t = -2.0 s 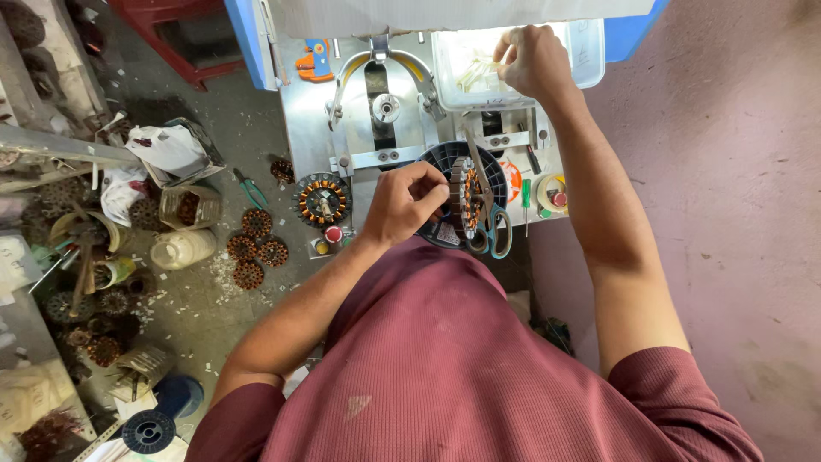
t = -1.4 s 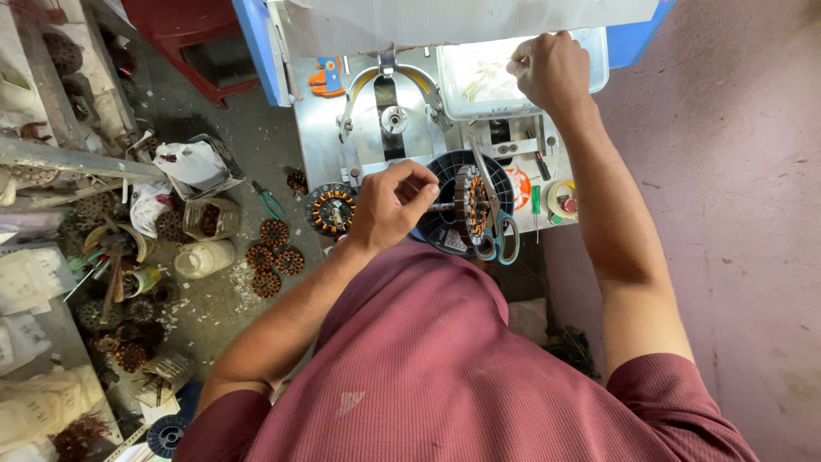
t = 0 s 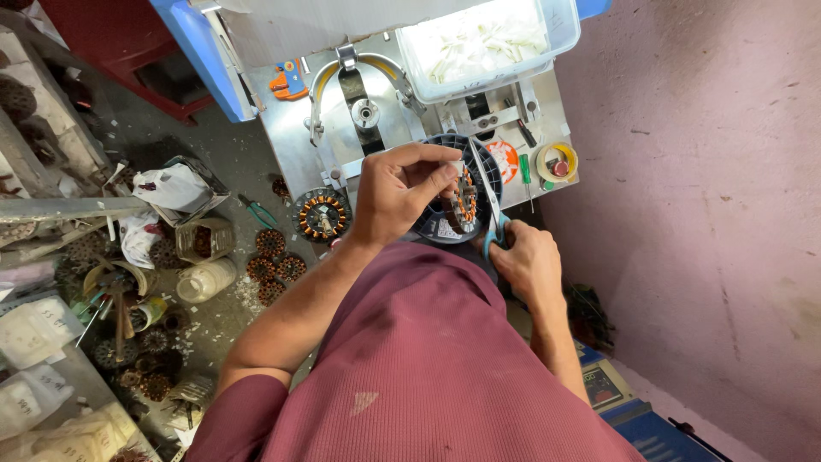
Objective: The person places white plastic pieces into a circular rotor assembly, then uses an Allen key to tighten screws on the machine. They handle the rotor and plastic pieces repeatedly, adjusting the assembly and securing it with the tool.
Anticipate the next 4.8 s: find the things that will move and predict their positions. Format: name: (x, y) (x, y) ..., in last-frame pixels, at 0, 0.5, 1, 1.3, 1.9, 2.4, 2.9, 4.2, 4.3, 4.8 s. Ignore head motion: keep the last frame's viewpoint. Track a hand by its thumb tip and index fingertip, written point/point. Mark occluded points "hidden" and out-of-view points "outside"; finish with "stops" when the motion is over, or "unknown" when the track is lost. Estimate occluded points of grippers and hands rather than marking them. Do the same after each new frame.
blue-handled scissors: (495, 209) (480, 242) (475, 241) (478, 241) (480, 241) (503, 217) (478, 194) stops
small white plastic piece: (457, 166) (457, 152) (452, 148) (456, 150) (461, 151) (457, 160) (480, 198) (486, 214) (484, 215) (474, 225)
left hand: (451, 169)/(458, 156) (454, 158)/(457, 143) (454, 152)/(451, 137) (457, 155)/(454, 142) (460, 156)/(458, 143) (462, 165)/(460, 153) (472, 200)/(475, 189) (479, 226)/(475, 208) (477, 219)/(474, 208) (465, 238)/(461, 228)
right hand: (484, 242)/(503, 237) (465, 282)/(467, 257) (463, 280)/(466, 263) (466, 282)/(469, 266) (470, 284)/(473, 270) (487, 250)/(506, 243) (481, 227)/(486, 207) (496, 214)/(502, 206) (493, 219)/(498, 208) (482, 233)/(482, 225)

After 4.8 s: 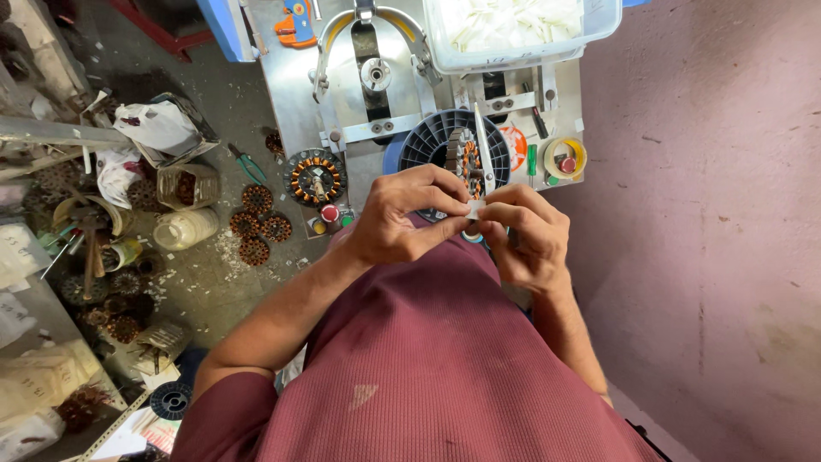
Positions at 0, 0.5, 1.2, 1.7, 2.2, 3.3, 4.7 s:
small white plastic piece: (475, 209) (468, 212) (486, 184) (469, 171) (464, 170) (461, 173) hidden
left hand: (464, 222)/(461, 211) (461, 225)/(461, 214) (480, 221)/(477, 166) (477, 208)/(472, 117) (462, 202)/(442, 150) (446, 176)/(449, 169) (430, 145)/(432, 137)
right hand: (482, 218)/(484, 210) (477, 212)/(475, 211) (493, 191)/(497, 173) (472, 179)/(474, 165) (467, 172)/(470, 164) (470, 177)/(472, 166) outside

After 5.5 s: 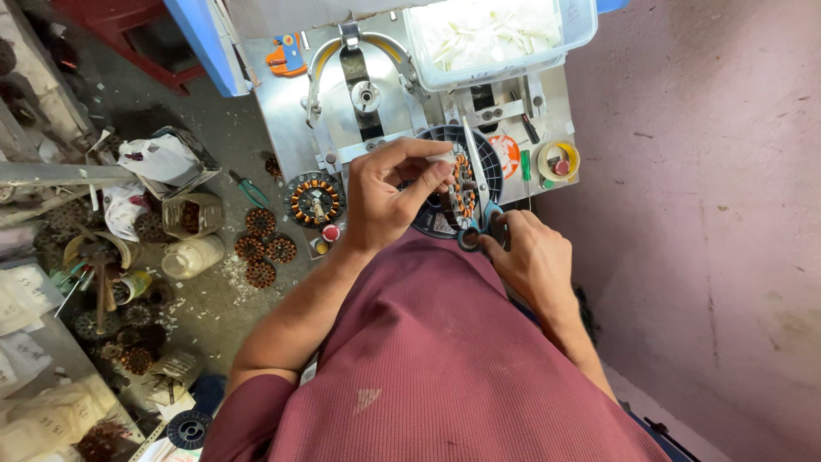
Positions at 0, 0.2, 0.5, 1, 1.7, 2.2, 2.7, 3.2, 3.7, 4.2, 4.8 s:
blue-handled scissors: (482, 191) (484, 198) (505, 213) (471, 237) (472, 231) (494, 212) (476, 202) (477, 192) stops
small white plastic piece: (443, 158) (445, 157) (436, 145) (444, 140) (439, 142) (442, 149) (462, 179) (492, 212) (491, 220) (479, 214) (468, 201)
left hand: (444, 165)/(446, 152) (445, 161)/(445, 153) (440, 153)/(440, 131) (448, 147)/(447, 128) (444, 148)/(444, 133) (448, 157)/(445, 139) (458, 183)/(465, 168) (487, 216)/(488, 203) (476, 230)/(482, 223) (465, 222)/(466, 220) (449, 210)/(441, 198)
right hand: (479, 239)/(501, 226) (471, 242)/(492, 222) (502, 242)/(506, 228) (458, 281)/(462, 261) (461, 276)/(467, 259) (484, 249)/(506, 233) (469, 225)/(485, 217) (498, 218)/(507, 209) (495, 227)/(499, 224) (481, 214)/(486, 201) (475, 206)/(475, 195)

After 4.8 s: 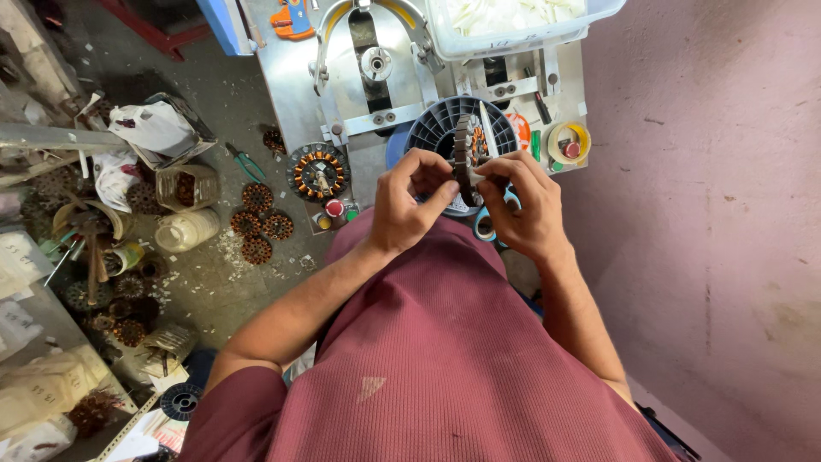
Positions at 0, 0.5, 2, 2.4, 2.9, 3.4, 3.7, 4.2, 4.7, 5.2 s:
clear plastic box of white pieces: (513, 18) (513, 18) (513, 18) (513, 18) (513, 18) (513, 18) (513, 18) (503, 1) (655, 59) (609, 141)
left hand: (454, 185)/(446, 172) (458, 179)/(459, 174) (461, 183)/(461, 174) (455, 183)/(459, 177) (455, 180)/(458, 176) (455, 191)/(451, 176) (441, 181)/(444, 178) (411, 167)/(411, 165) (451, 133)/(444, 100) (403, 87)/(422, 25)
right hand: (482, 181)/(482, 169) (483, 180)/(479, 170) (484, 186)/(482, 172) (487, 182)/(484, 170) (484, 185)/(480, 174) (479, 186)/(482, 181) (557, 47)/(558, 50) (549, 19)/(552, 29) (654, 144)/(627, 101) (564, 221)/(555, 166)

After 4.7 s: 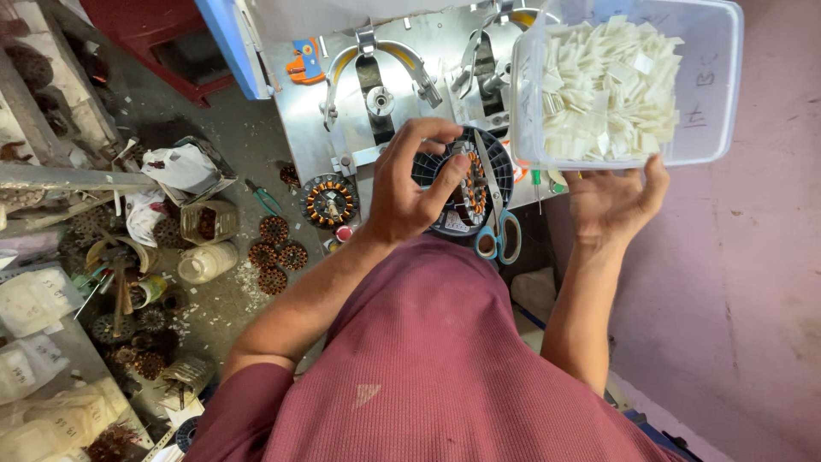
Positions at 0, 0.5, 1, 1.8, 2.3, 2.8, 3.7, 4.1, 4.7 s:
clear plastic box of white pieces: (625, 87) (556, 144) (419, 144) (450, 268) (522, 332) (416, 436) outside (54, 205) (46, 301)
clear plastic lid marked 14 BC: hidden hidden (650, 120) (428, 219) (453, 281) (432, 304) (280, 351) (170, 168) (35, 313)
left hand: (463, 158)/(456, 129) (419, 118)/(435, 65) (274, 123)/(306, 72) (331, 226)/(346, 169) (380, 338)/(370, 287) (324, 426)/(304, 399) outside outside (195, 419)/(198, 415)
right hand: (657, 165)/(630, 126) (574, 239)/(563, 188) (609, 202)/(655, 160) (541, 199)/(528, 142) (536, 178)/(518, 185) (433, 270)/(411, 263) (185, 421)/(191, 351) (134, 195)/(159, 204) (65, 97)/(69, 93)

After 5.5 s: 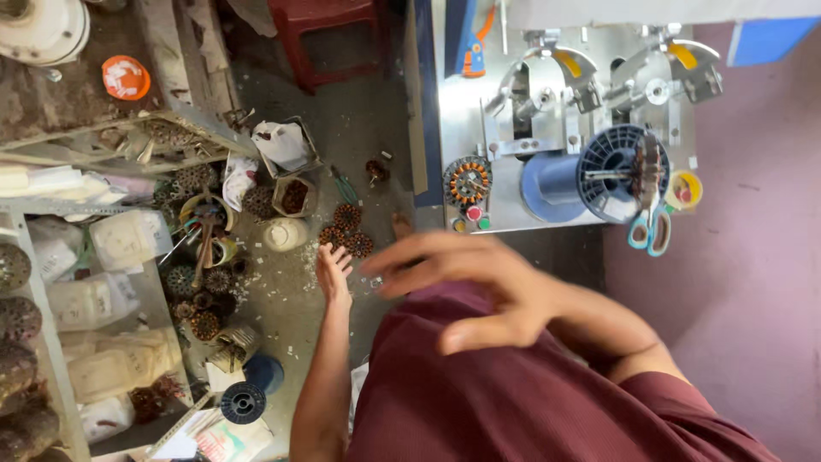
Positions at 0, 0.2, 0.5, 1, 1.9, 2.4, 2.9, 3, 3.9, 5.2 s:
blue-handled scissors: (652, 205) (652, 205) (652, 205) (652, 205) (711, 246) outside (785, 165) (782, 165) (799, 161) (799, 161)
copper-wound rotor with shaft and white inserts: (648, 172) (648, 172) (648, 172) (648, 172) (683, 214) (680, 208) (692, 210) (691, 213) (736, 222) (716, 136)
left hand: (323, 245)/(330, 242) (359, 248)/(362, 251) (410, 258)/(409, 268) (487, 254)/(476, 260) (769, 203)/(765, 195) (774, 199)/(776, 182) (785, 205)/(802, 174) (789, 207)/(811, 180) (816, 214)/(813, 199) (803, 155)/(773, 137)
right hand: (456, 343)/(409, 302) (680, 326)/(691, 238) outside unknown

